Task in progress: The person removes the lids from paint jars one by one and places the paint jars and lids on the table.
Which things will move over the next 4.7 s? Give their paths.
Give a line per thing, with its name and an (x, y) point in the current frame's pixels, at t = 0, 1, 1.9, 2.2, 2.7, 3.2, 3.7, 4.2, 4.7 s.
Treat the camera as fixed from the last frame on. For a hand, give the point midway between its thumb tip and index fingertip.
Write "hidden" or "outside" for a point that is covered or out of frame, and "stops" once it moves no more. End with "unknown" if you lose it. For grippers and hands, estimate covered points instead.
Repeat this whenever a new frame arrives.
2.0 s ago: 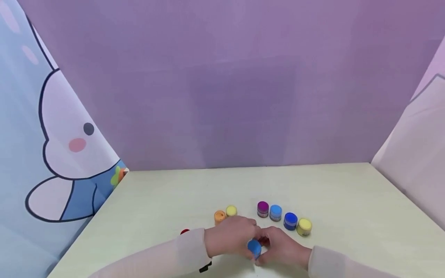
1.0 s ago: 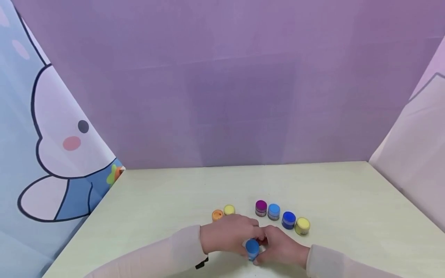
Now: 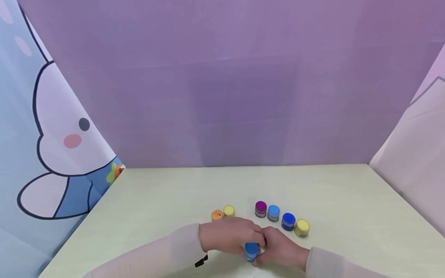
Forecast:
blue jar lid: (252, 248) (252, 247) (251, 245) (249, 243) (225, 246) (203, 268) outside stops
left hand: (256, 254) (256, 253) (254, 248) (250, 247) (226, 251) (200, 274) outside outside (229, 262)

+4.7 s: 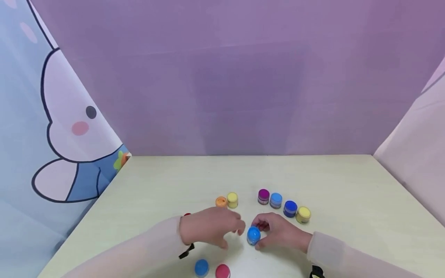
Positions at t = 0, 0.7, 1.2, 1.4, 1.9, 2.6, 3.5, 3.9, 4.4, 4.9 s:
blue paint jar: (253, 236) (254, 239) (241, 231) (223, 221) (207, 210) stops
orange paint jar: (221, 204) (221, 204) (221, 204) (221, 204) (221, 204) (221, 204) (230, 216) (247, 235) (253, 241) (253, 242)
orange jar lid: (221, 201) (221, 201) (221, 201) (221, 201) (221, 201) (221, 201) (230, 211) (247, 230) (252, 236) (253, 236)
left hand: (233, 245) (256, 242) (239, 231) (221, 222) (203, 213) (219, 205) (228, 214) (248, 235) (256, 242) (258, 243)
right hand: (251, 237) (261, 235) (259, 236) (260, 236) (256, 238) (253, 235) (255, 233) (253, 235) (250, 236) (249, 238)

